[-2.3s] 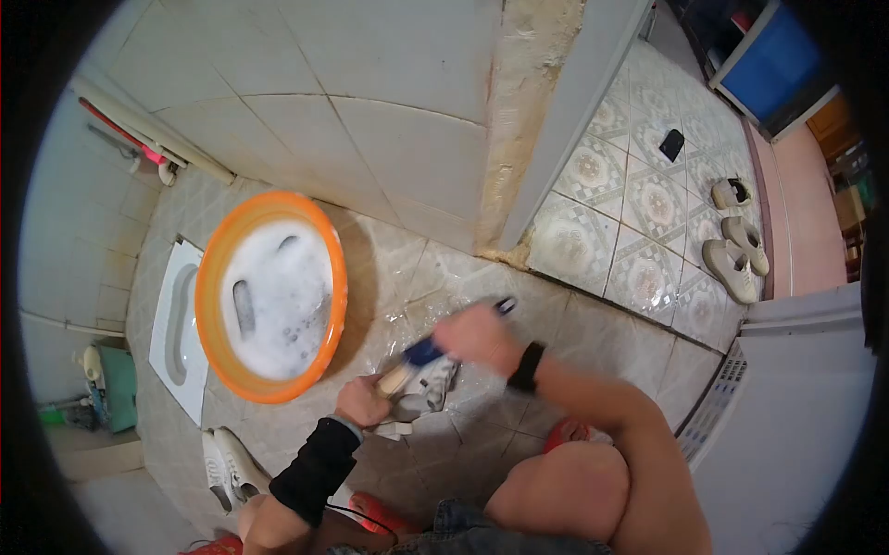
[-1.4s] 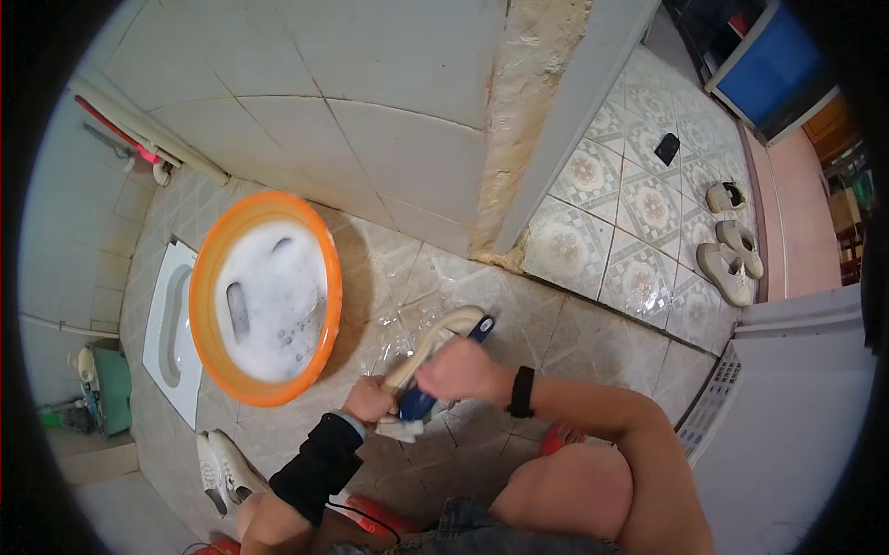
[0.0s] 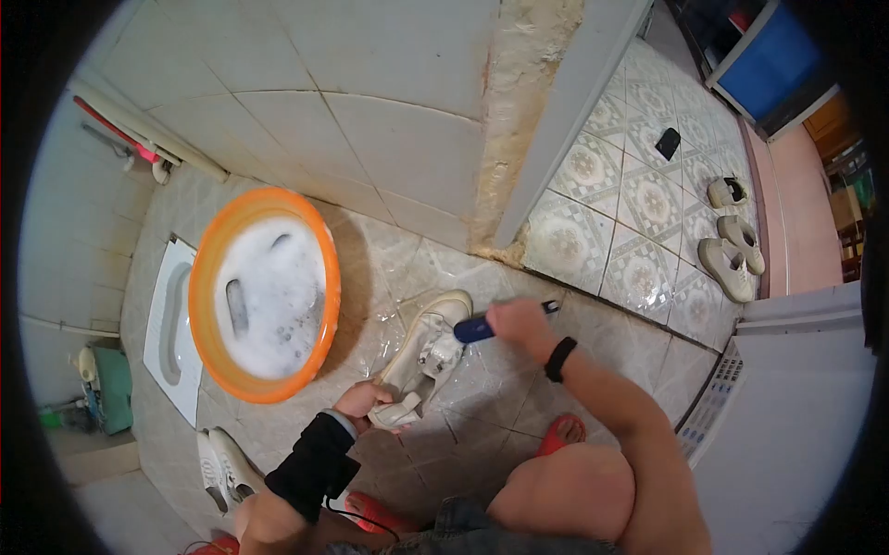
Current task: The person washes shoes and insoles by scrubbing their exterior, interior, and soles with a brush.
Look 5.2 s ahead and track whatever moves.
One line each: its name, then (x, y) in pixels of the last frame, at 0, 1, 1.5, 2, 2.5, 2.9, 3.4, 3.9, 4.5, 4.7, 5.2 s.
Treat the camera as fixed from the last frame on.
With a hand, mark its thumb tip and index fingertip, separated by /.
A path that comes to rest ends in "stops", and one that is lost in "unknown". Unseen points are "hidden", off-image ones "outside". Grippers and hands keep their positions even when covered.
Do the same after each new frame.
white sneaker: (422, 355) (417, 348) (400, 333) (415, 333) (419, 346) (419, 350) (411, 341) (406, 360) (399, 355) (400, 347) (371, 368)
blue scrub brush: (493, 323) (457, 347) (489, 306) (442, 343) (465, 312) (471, 304) (419, 384) (464, 299) (436, 345) (420, 375) (413, 333)
left hand: (392, 401)/(404, 396) (388, 398)/(395, 382) (375, 364)/(357, 352) (377, 364)/(372, 367) (384, 372)/(384, 378) (385, 384)/(400, 388) (386, 388)/(405, 392) (386, 390)/(405, 394) (360, 365)/(398, 383) (361, 356)/(405, 380) (331, 337)/(362, 346)
right hand: (484, 320)/(495, 324) (463, 343)/(474, 342) (488, 291)/(501, 307) (445, 340)/(460, 340) (467, 309)/(476, 311) (465, 305)/(474, 308) (422, 368)/(433, 371) (463, 299)/(475, 300) (441, 344)/(454, 345) (421, 352)/(442, 359) (412, 316)/(443, 340)

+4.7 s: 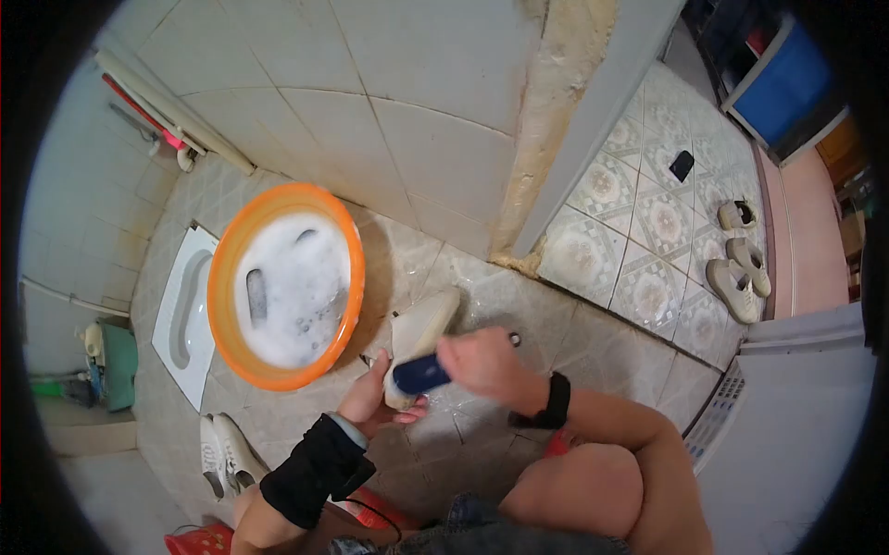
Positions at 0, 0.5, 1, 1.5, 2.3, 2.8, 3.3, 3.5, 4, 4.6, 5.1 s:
white sneaker: (420, 341) (393, 357) (403, 318) (411, 292) (371, 299) (371, 313) (417, 284) (392, 300) (414, 301) (400, 293) (414, 289)
blue scrub brush: (438, 368) (434, 328) (441, 274) (341, 265) (324, 268) (350, 263) (354, 245) (363, 284) (391, 260) (378, 305) (373, 258)
left hand: (382, 347)/(421, 374) (358, 324)/(385, 337) (368, 272)/(404, 277) (386, 272)/(404, 261) (373, 263)/(394, 253) (363, 269)/(395, 263) (393, 274)/(411, 262) (374, 277)/(398, 264) (397, 283)/(418, 269) (366, 270)/(413, 273) (389, 270)/(418, 276)
right hand: (440, 346)/(460, 354) (436, 311)/(461, 336) (444, 297)/(449, 261) (353, 293)/(337, 253) (336, 292)/(326, 251) (361, 285)/(359, 247) (361, 261)/(355, 227) (373, 311)/(374, 270) (397, 265)/(397, 238) (383, 333)/(386, 291) (387, 282)/(379, 239)

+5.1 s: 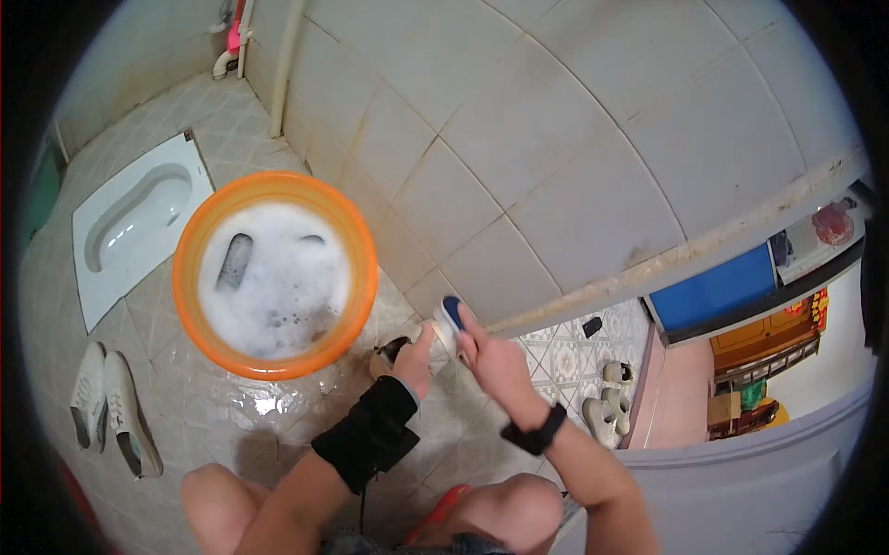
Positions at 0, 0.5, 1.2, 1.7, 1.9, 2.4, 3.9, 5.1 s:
white sneaker: (435, 345) (393, 324) (379, 341) (376, 338) (380, 341) (385, 348) (377, 342) (395, 350)
blue scrub brush: (456, 318) (441, 333) (419, 373) (419, 347) (417, 363) (420, 380) (409, 349) (429, 363)
left hand: (423, 323)/(440, 337) (366, 297)/(390, 298) (351, 311)/(371, 309) (354, 313)/(370, 310) (353, 313)/(371, 312) (342, 315)/(366, 317) (353, 317)/(367, 317) (381, 324)/(348, 316)
right hand: (462, 339)/(466, 308) (451, 343)/(452, 328) (434, 367)/(429, 380) (433, 347)/(430, 359) (427, 364)/(424, 367) (421, 374)/(423, 378) (419, 351)/(419, 355) (441, 363)/(423, 384)

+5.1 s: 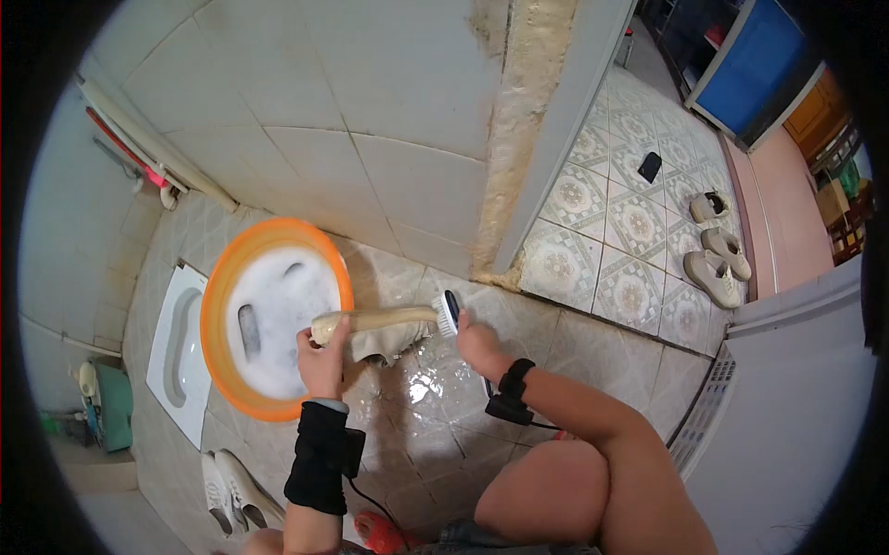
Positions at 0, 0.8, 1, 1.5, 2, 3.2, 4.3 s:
white sneaker: (379, 333) (384, 339) (381, 345) (394, 351) (395, 345) (394, 339) (400, 337)
blue scrub brush: (451, 316) (451, 308) (416, 322) (438, 320) (391, 339) (441, 321) (383, 334)
left hand: (338, 321)/(319, 326) (347, 336)/(323, 331) (347, 337)/(324, 331) (387, 389)/(359, 347) (383, 389)/(355, 348) (376, 367)/(349, 333) (382, 380)/(359, 335)
right hand: (460, 311)/(462, 340) (452, 301)/(465, 328) (430, 319)/(444, 347) (439, 329)/(462, 351) (399, 342)/(426, 361) (441, 330)/(461, 345) (391, 342)/(416, 354)

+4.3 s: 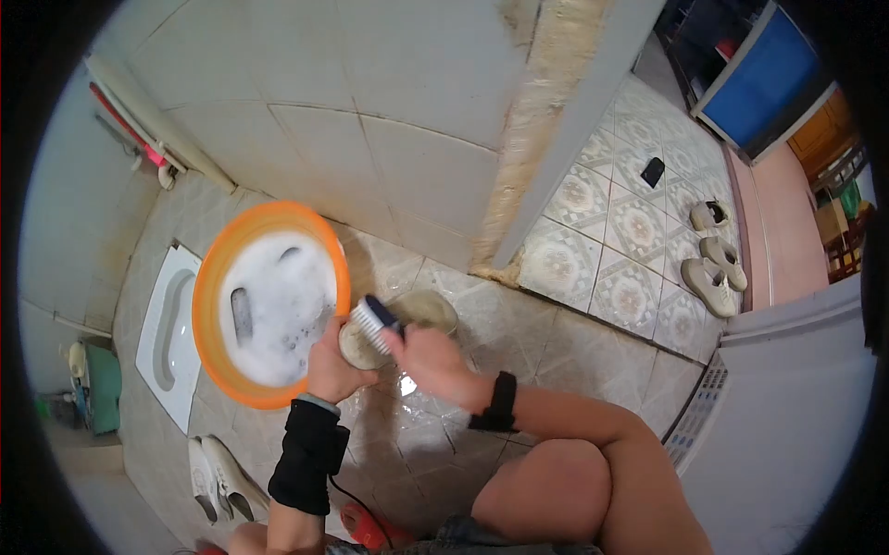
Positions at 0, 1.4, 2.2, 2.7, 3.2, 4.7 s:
white sneaker: (397, 327) (389, 328) (415, 318) (429, 339) (434, 330) (380, 320)
blue scrub brush: (381, 323) (435, 296) (478, 291) (481, 289) (422, 349) (376, 295)
left hand: (377, 371)/(356, 323) (379, 362)/(353, 322) (401, 364)/(406, 320) (427, 407)/(416, 398) (401, 337)/(427, 334) (353, 325)/(370, 313)
right hand: (389, 332)/(412, 346) (433, 313)/(456, 320) (477, 299)/(494, 320) (479, 299)/(495, 318) (435, 374)/(427, 346) (381, 317)/(382, 290)

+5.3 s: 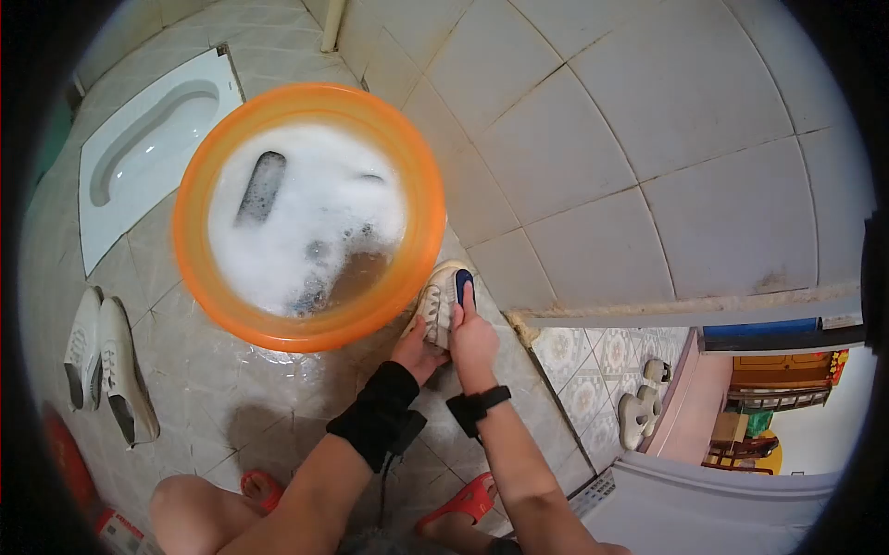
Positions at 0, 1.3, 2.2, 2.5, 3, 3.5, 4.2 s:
blue scrub brush: (464, 291) (466, 317) (459, 307) (452, 301) (440, 321) (473, 310) (475, 341)
left hand: (419, 313)/(441, 313) (436, 349)/(434, 323) (428, 320)/(449, 322) (433, 323)/(450, 324) (429, 315)/(442, 317) (433, 302)/(437, 297) (452, 316)/(462, 313)
right hand: (452, 317)/(465, 294) (458, 333)/(474, 311) (454, 322)/(468, 297) (449, 322)/(461, 299) (436, 340)/(450, 312) (474, 324)/(482, 307) (470, 359)/(487, 335)

